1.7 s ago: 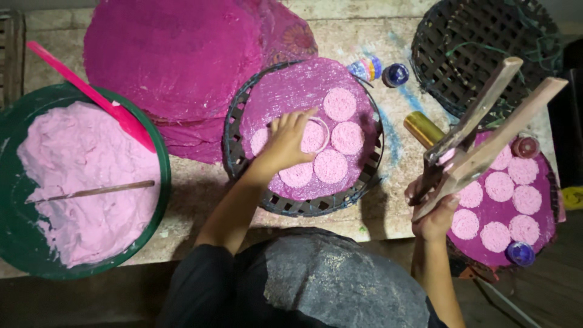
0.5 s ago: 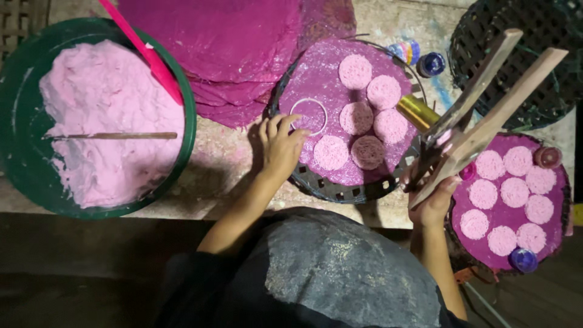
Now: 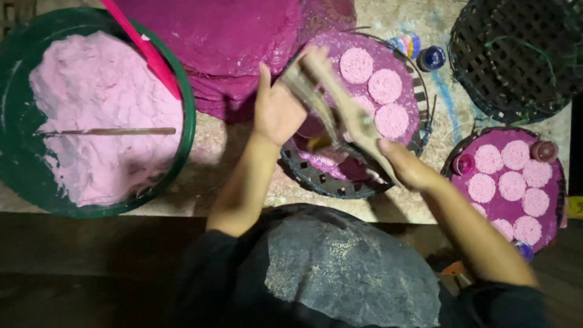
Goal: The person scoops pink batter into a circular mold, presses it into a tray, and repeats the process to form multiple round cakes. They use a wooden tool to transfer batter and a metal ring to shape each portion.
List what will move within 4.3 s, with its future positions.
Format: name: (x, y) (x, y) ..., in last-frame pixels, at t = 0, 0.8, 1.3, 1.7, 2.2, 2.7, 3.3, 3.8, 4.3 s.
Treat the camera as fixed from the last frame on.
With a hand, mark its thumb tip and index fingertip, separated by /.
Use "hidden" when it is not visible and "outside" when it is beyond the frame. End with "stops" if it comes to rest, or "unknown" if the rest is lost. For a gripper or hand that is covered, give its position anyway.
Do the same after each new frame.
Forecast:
wooden lever press with brass cylinder: (339, 114) (318, 108) (302, 95) (337, 88) (357, 242) (351, 256) (53, 168) (12, 158) (26, 159)
flat wooden batter stick: (114, 131) (114, 131) (114, 131) (114, 131) (114, 131) (114, 131) (114, 131) (86, 115) (128, 150)
left hand: (278, 75)/(303, 58) (241, 67)/(261, 79) (224, 48)/(247, 65) (261, 52)/(292, 54) (378, 251)/(383, 207) (278, 279)/(279, 255) (90, 182)/(102, 176) (45, 149)/(62, 155) (59, 150)/(76, 157)
right hand: (386, 142)/(366, 159) (347, 112)/(366, 135) (333, 107)/(344, 121) (379, 93)/(388, 108) (410, 242)/(428, 188) (423, 273)/(417, 239) (121, 123)/(97, 101) (124, 111)/(106, 101) (142, 153)/(140, 147)

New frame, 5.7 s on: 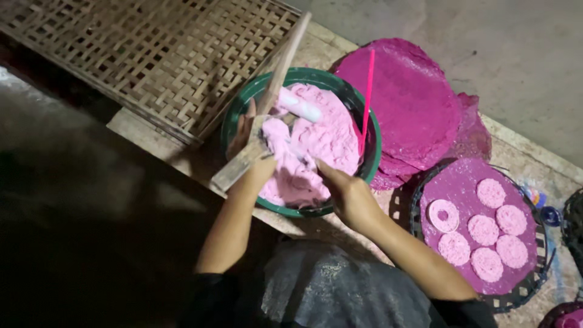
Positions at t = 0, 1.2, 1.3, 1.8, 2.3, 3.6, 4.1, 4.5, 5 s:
wooden lever press with brass cylinder: (266, 132) (286, 154) (293, 156) (266, 145) (262, 133) (274, 159) (269, 145) (255, 147) (427, 221)
flat wooden batter stick: (308, 161) (351, 164) (351, 162) (310, 150) (305, 160) (357, 150) (329, 137) (373, 95) (326, 153)
left hand: (285, 137)/(261, 107) (287, 161)/(282, 131) (298, 163)/(296, 130) (283, 148)/(261, 117) (280, 142)/(268, 117) (292, 174)/(282, 131) (289, 158)/(278, 136) (278, 162)/(261, 138) (389, 252)/(405, 231)
right hand: (328, 181)/(316, 152) (368, 174)/(364, 167) (342, 174)/(341, 169) (335, 176)/(323, 153) (313, 174)/(308, 154) (369, 151)/(363, 163) (333, 151)/(336, 144) (374, 123)/(372, 119) (523, 193)/(521, 131)

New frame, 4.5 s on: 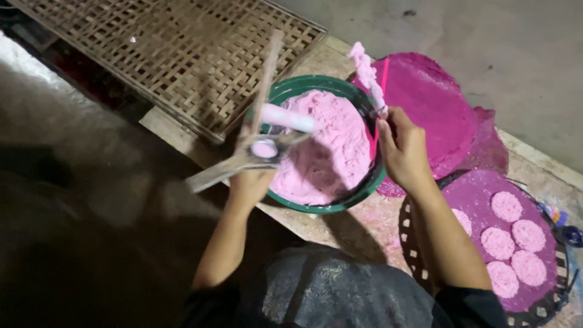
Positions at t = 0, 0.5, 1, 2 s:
wooden lever press with brass cylinder: (261, 144) (426, 224) (493, 289) (521, 250)
flat wooden batter stick: (378, 98) (329, 154) stops
left hand: (282, 160)/(266, 135) (388, 256)/(405, 236) (462, 276)/(476, 250) (493, 179)/(517, 174)
right hand: (378, 126)/(377, 123) (522, 193)/(524, 133) outside (562, 305)/(520, 295)

